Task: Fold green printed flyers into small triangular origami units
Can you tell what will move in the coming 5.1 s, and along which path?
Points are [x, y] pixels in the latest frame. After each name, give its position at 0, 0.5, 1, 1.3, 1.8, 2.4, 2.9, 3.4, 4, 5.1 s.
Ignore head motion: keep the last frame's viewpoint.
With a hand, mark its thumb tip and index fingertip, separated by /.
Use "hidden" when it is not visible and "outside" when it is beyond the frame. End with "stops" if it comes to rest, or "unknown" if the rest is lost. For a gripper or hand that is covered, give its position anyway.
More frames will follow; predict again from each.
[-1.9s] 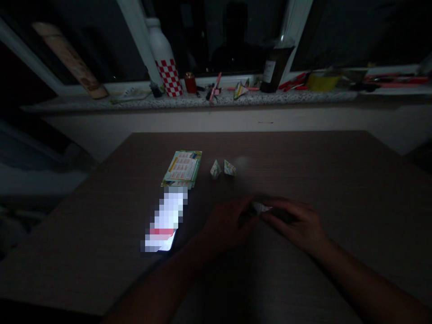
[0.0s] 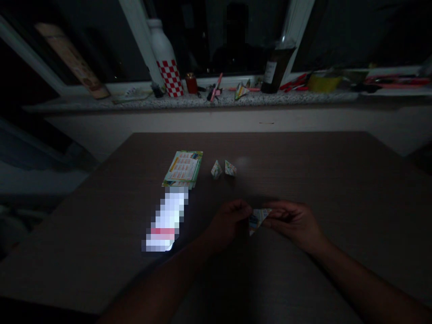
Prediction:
folded green printed flyer: [258, 220] [267, 218] [267, 222] [267, 226] [267, 225] [260, 211] [262, 216] stops
left hand: [255, 207]/[248, 215] [257, 213]/[255, 221] [261, 217]/[257, 216] [264, 218]/[257, 216] [268, 228]/[259, 219] [258, 208]/[250, 213] [262, 221]/[253, 222] [262, 227]/[258, 214] [258, 220]/[259, 218] [255, 215]/[257, 213]
right hand: [265, 223]/[261, 210] [263, 216]/[265, 212] [263, 217]/[264, 216] [265, 222]/[264, 218] [260, 222]/[265, 223] [262, 222]/[254, 210] [269, 212]/[259, 212] [265, 220]/[258, 213] [267, 222]/[263, 218] [264, 222]/[267, 222]

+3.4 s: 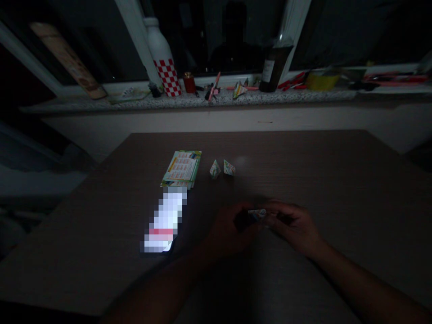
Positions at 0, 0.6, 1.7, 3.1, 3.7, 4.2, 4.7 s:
folded green printed flyer: [258, 214] [258, 213] [260, 216] [264, 218] [264, 226] [263, 239] [263, 236]
left hand: [260, 226]/[256, 214] [256, 219]/[257, 218] [253, 214]/[256, 213] [259, 218]/[254, 224] [262, 223]/[259, 239] [262, 224]/[253, 240] [259, 217]/[254, 235]
right hand: [263, 219]/[256, 213] [265, 221]/[261, 217] [262, 221]/[265, 221] [262, 214]/[262, 226] [265, 222]/[271, 244] [262, 232]/[274, 252] [263, 220]/[270, 246]

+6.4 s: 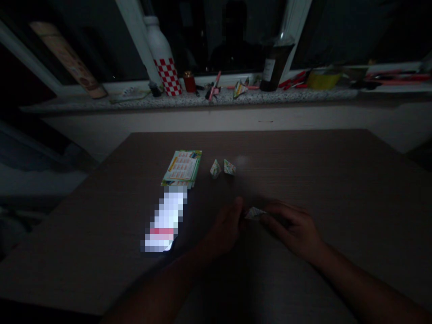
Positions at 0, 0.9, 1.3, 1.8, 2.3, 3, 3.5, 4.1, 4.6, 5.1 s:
folded green printed flyer: [254, 213] [268, 242] [265, 231] [257, 214] [259, 217] [261, 220] [271, 211] [281, 221] [268, 232] [268, 223]
right hand: [263, 218]/[260, 217] [265, 223]/[272, 241] [273, 215]/[277, 236] [265, 220]/[264, 222] [264, 222]/[261, 223] [271, 215]/[268, 217] [287, 204]/[283, 205] [292, 204]/[289, 205] [270, 214]/[267, 213] [271, 209]/[268, 208]

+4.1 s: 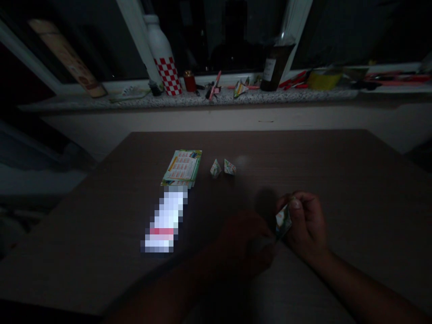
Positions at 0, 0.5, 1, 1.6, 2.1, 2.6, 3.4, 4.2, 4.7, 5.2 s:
folded green printed flyer: [282, 221] [268, 232] [269, 223] [264, 218] [264, 220] [250, 220] [255, 220] [265, 217] stops
left hand: [275, 247]/[273, 239] [268, 230]/[261, 238] [266, 224]/[262, 234] [261, 217]/[259, 228] [262, 219]/[257, 228] [252, 213]/[249, 226] [256, 222]/[258, 224] [256, 219]/[257, 219] stops
right hand: [293, 204]/[289, 205] [270, 213]/[268, 213] [272, 209]/[269, 208] [266, 217]/[274, 234] [269, 213]/[274, 233] [268, 221]/[262, 216] [266, 226]/[267, 228] [267, 221]/[267, 220] [267, 221]/[266, 223] [266, 222]/[262, 221]

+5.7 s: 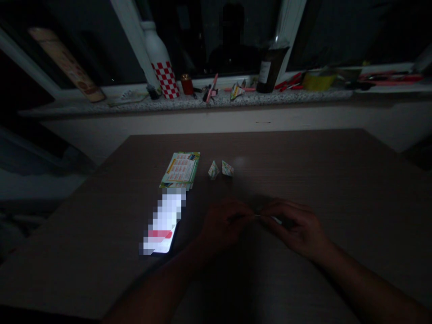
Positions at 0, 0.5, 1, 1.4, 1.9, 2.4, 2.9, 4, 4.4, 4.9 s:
folded green printed flyer: [261, 216] [264, 217] [263, 217] [262, 213] [261, 212] [259, 211] [259, 211] [260, 205] [251, 207] [252, 208]
left hand: [253, 217]/[254, 219] [252, 217]/[251, 219] [253, 219]/[251, 214] [251, 212]/[248, 215] [250, 213]/[247, 216] [250, 213]/[249, 218] [250, 211]/[246, 214] [255, 216]/[256, 213] stops
right hand: [266, 220]/[263, 220] [260, 222]/[260, 224] [258, 222]/[259, 225] [265, 213]/[262, 224] [264, 214]/[261, 220] [266, 212]/[256, 218] [268, 212]/[253, 206] [261, 213]/[258, 218] [254, 212]/[251, 214] [255, 209]/[253, 210]

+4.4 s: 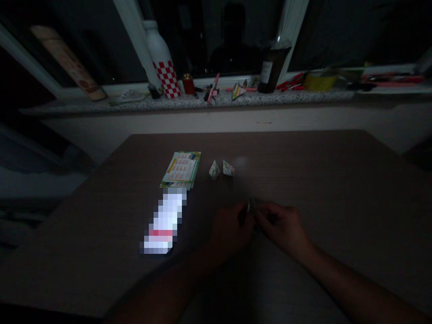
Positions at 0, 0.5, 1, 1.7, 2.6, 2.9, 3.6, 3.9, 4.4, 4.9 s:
folded green printed flyer: [252, 207] [253, 208] [249, 203] [246, 200] [227, 165] [228, 166] [228, 168] [229, 165] [227, 167] [226, 169]
left hand: [253, 213]/[254, 216] [254, 213]/[253, 212] [252, 209]/[251, 209] [249, 204]/[247, 205] [240, 200]/[236, 196] [240, 201]/[237, 198] [241, 198]/[233, 176] [239, 197]/[230, 176] stops
right hand: [255, 212]/[252, 214] [256, 210]/[254, 211] [256, 216]/[246, 206] [255, 209]/[242, 205] [229, 169]/[228, 170] [229, 169]/[229, 170] [229, 171]/[228, 171] [230, 168]/[228, 168] [228, 170]/[227, 169] [227, 172]/[228, 175]

